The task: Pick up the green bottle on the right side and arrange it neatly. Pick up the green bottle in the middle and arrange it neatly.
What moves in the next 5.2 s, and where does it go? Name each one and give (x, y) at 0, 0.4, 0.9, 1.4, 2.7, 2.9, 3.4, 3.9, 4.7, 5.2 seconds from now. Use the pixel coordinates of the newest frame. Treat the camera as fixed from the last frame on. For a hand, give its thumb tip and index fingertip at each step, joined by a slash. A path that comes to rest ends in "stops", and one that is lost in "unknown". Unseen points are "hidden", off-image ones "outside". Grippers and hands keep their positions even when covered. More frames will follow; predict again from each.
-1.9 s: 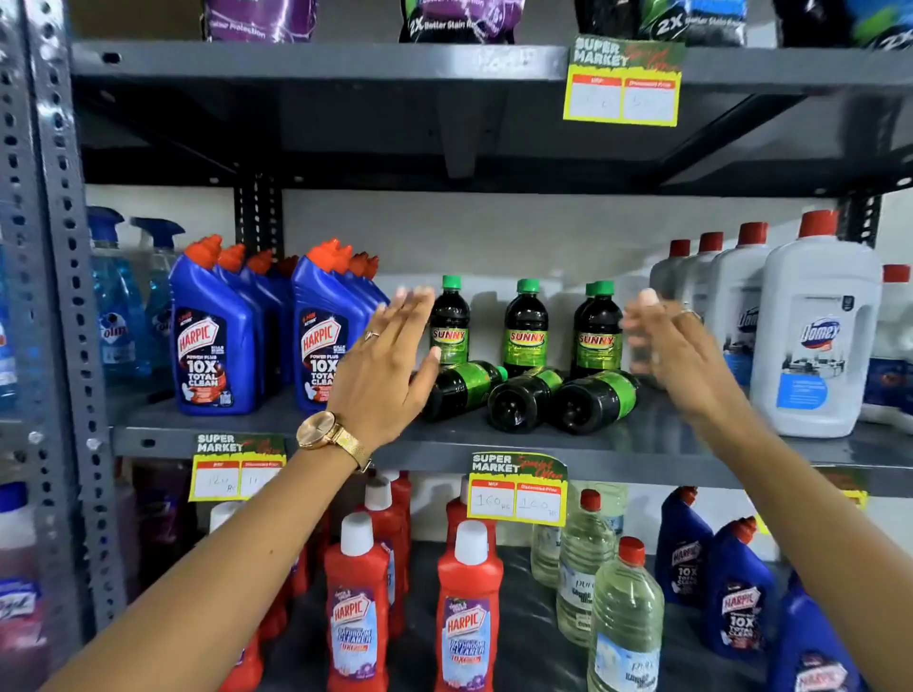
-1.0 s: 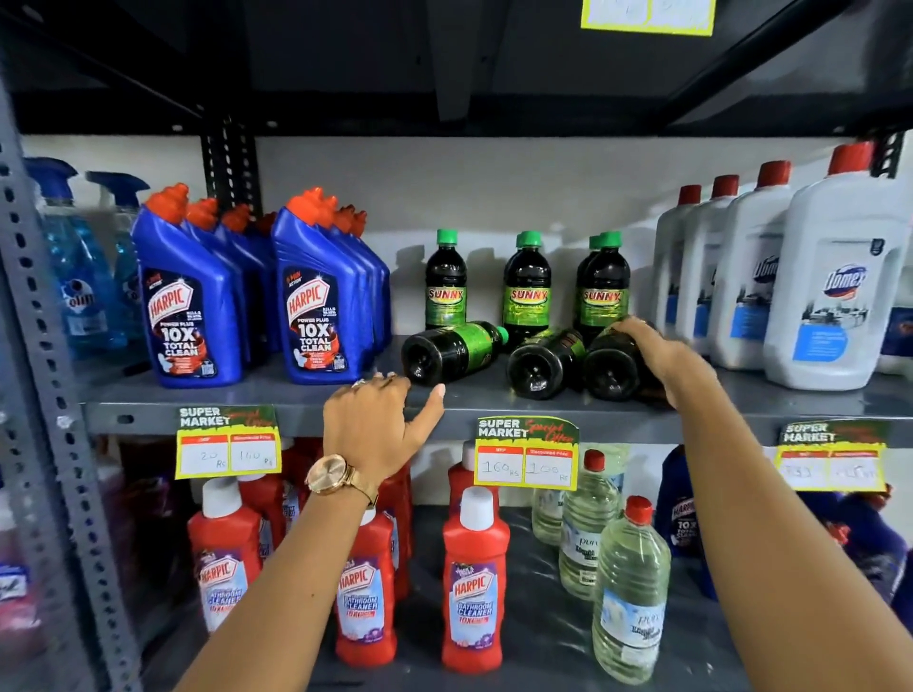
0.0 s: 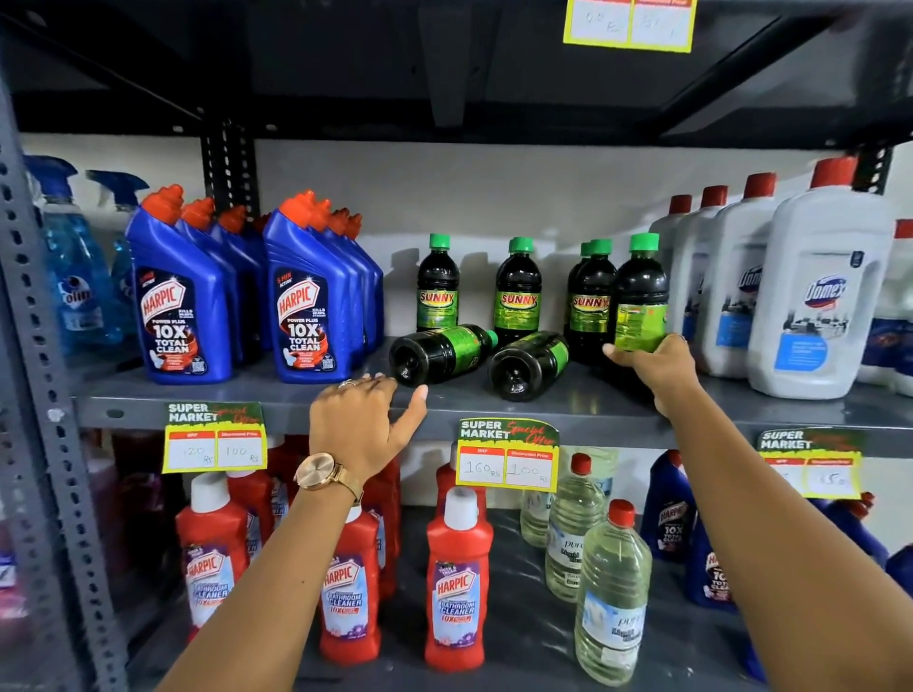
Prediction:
dark Sunny bottle with green cap and label: (528, 365) (528, 365) (528, 365) (528, 365) (555, 311) (534, 311) stops
right hand: (595, 344)/(629, 345) (603, 347)/(651, 347) (592, 353)/(656, 345) (592, 356)/(648, 346) (513, 329)/(565, 341) (499, 342)/(556, 333) (504, 360)/(553, 339) (498, 362)/(565, 340) (500, 363)/(555, 346) (505, 336)/(581, 312)

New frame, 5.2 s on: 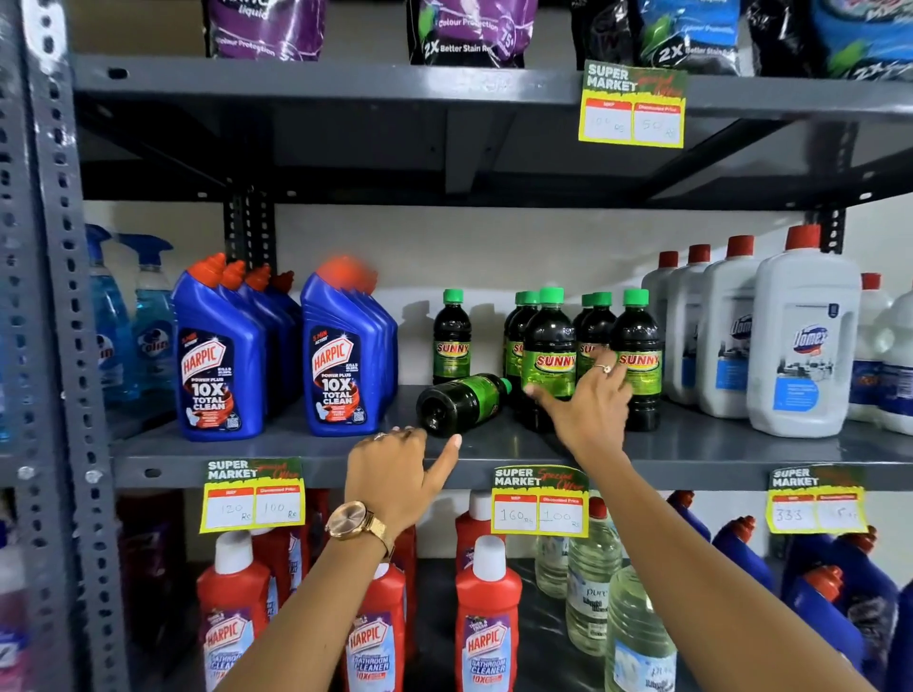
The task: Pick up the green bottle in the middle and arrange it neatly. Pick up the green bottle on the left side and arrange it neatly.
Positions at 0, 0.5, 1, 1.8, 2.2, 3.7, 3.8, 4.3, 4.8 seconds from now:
dark Sunny bottle with green cap and label: (462, 402) (454, 407) (461, 401) (471, 360) (465, 362) (461, 358) stops
left hand: (456, 441)/(417, 468) (451, 452)/(408, 462) (454, 445)/(411, 467) (439, 431)/(411, 466) (440, 427)/(413, 464) (432, 429)/(415, 467) (433, 431)/(414, 465) (486, 420)/(414, 370) (481, 419)/(450, 390)
right hand: (528, 387)/(595, 363) (435, 356)/(482, 395) (454, 370)/(479, 407) (456, 406)/(483, 382) (446, 409)/(479, 389) (432, 420)/(460, 399) (428, 432)/(452, 412) (549, 422)/(578, 396) (528, 419)/(553, 395)

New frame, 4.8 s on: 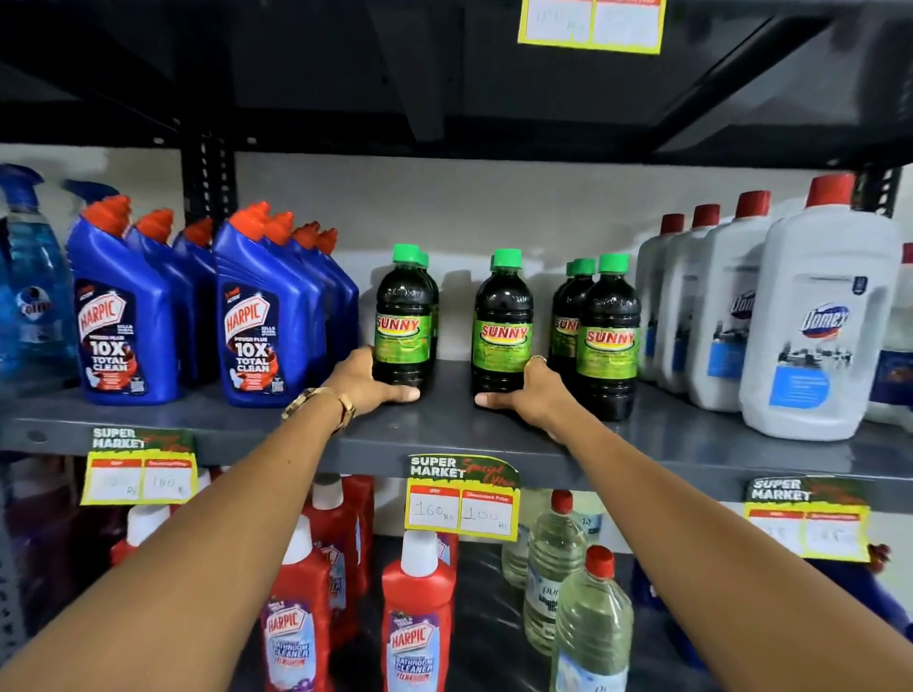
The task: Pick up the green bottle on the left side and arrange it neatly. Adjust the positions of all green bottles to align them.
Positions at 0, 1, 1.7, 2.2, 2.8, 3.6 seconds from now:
dark Sunny bottle with green cap and label: (609, 341) (609, 341) (609, 341) (609, 341) (594, 338) (591, 338)
left hand: (422, 396)/(398, 362) (421, 396)/(391, 358) (407, 407)/(370, 349) (484, 411)/(478, 414) stops
right hand: (475, 399)/(513, 373) (474, 394)/(523, 356) (490, 425)/(524, 388) (577, 413)/(616, 378) (575, 406)/(596, 371) (571, 405)/(595, 373)

